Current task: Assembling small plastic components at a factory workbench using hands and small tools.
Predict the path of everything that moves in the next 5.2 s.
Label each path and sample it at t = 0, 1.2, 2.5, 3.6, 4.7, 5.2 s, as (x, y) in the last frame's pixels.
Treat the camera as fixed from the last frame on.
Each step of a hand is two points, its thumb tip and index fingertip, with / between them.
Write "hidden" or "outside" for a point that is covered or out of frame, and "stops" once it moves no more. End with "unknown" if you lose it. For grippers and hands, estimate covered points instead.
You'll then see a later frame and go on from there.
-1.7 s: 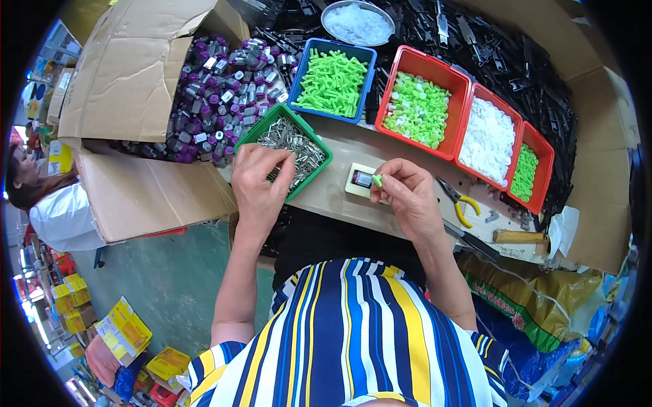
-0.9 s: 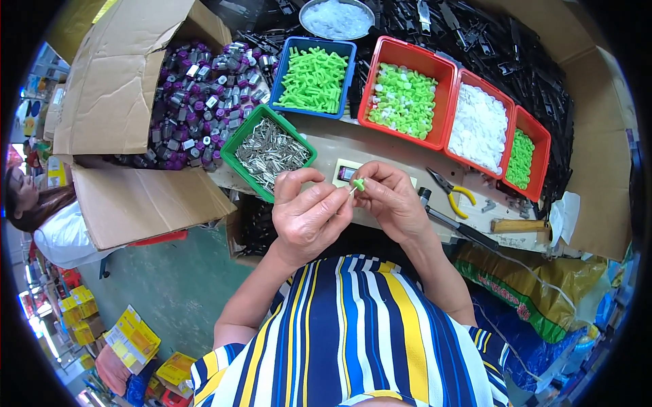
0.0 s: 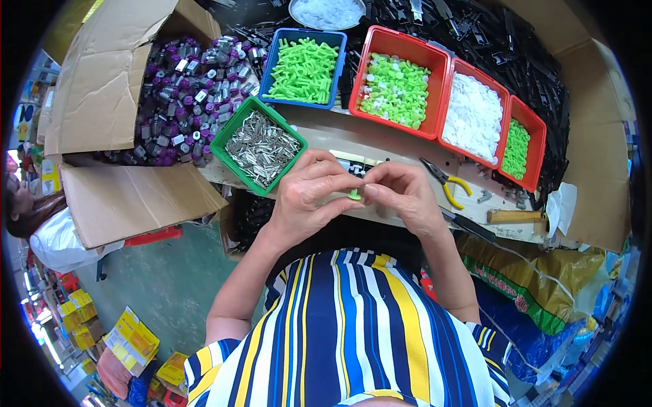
small green plastic gear: (354, 195) (371, 173) (376, 174) hidden (370, 189) (370, 188)
left hand: (354, 207)/(360, 180) (356, 199)/(364, 183) (359, 200)/(368, 180) (356, 199)/(365, 180) (372, 202)/(372, 176) (372, 204)/(372, 179)
right hand: (363, 195)/(361, 189) (382, 184)/(382, 176) (385, 184)/(387, 174) (387, 179)/(386, 174) (380, 196)/(380, 186) (382, 195)/(381, 187)

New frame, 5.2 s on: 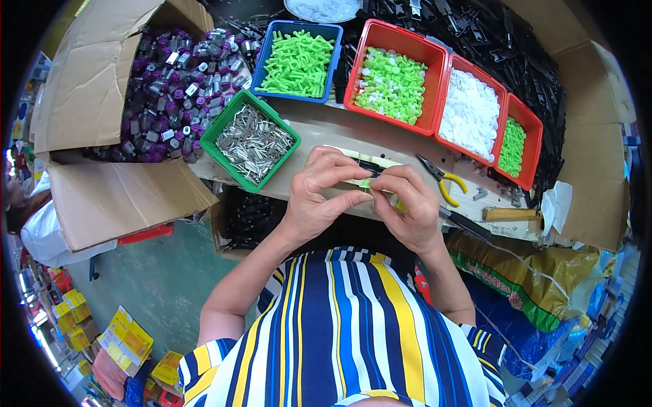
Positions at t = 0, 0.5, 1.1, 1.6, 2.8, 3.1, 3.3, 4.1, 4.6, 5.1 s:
small green plastic gear: (365, 184) (370, 171) (365, 168) stops
green cross-shaped plastic plunger: hidden hidden hidden hidden hidden hidden hidden (306, 4) (324, 30) (349, 74)
small gray plastic cylinder: hidden hidden hidden hidden hidden (475, 190) (477, 189) (485, 187) (482, 177) (409, 118)
left hand: (367, 200)/(367, 174) (355, 196)/(357, 166) (354, 199)/(362, 180) (353, 194)/(361, 176) (354, 191)/(361, 175) (355, 179)/(362, 160) (318, 99)/(315, 82) (307, 7)/(301, 4) (327, 4)/outside (337, 78)/(336, 74)
right hand: (377, 192)/(376, 183) (379, 182)/(380, 173) (375, 177)/(376, 169) (380, 171)/(376, 159) (487, 198)/(483, 181) (481, 196)/(483, 184) (481, 195)/(486, 185) (485, 192)/(490, 186) (482, 186)/(488, 178) (416, 133)/(421, 116)

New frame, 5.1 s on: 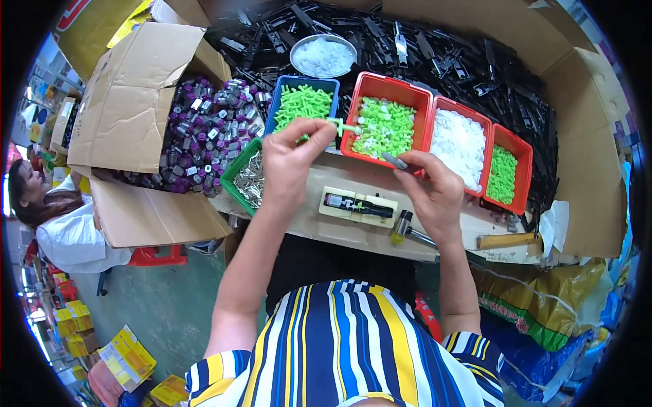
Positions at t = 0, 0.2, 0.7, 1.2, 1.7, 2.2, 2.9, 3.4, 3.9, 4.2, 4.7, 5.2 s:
green cross-shaped plastic plunger: (341, 126) (346, 155) (352, 168) (356, 180) (348, 188) (353, 197) (359, 208) stops
small gray plastic cylinder: (394, 161) (380, 167) (376, 177) (374, 185) (365, 190) (373, 195) (383, 210) stops
left hand: (332, 131)/(332, 126) (339, 159)/(338, 152) (344, 170)/(346, 166) (343, 171)/(343, 174) (349, 183)/(349, 178) (355, 190)/(355, 183) (347, 217)/(349, 201) (353, 228)/(357, 213) (354, 228)/(357, 213) (351, 228)/(356, 214) (352, 227)/(358, 213) (345, 231)/(353, 218)
right hand: (401, 174)/(404, 159) (387, 177)/(390, 166) (386, 187)/(385, 177) (387, 197)/(385, 188) (383, 204)/(379, 195) (377, 215)/(383, 189) (393, 223)/(395, 207) (391, 225)/(394, 211) (388, 225)/(390, 206) (388, 227)/(393, 209) (390, 221)/(391, 211) (452, 124)/(453, 112)

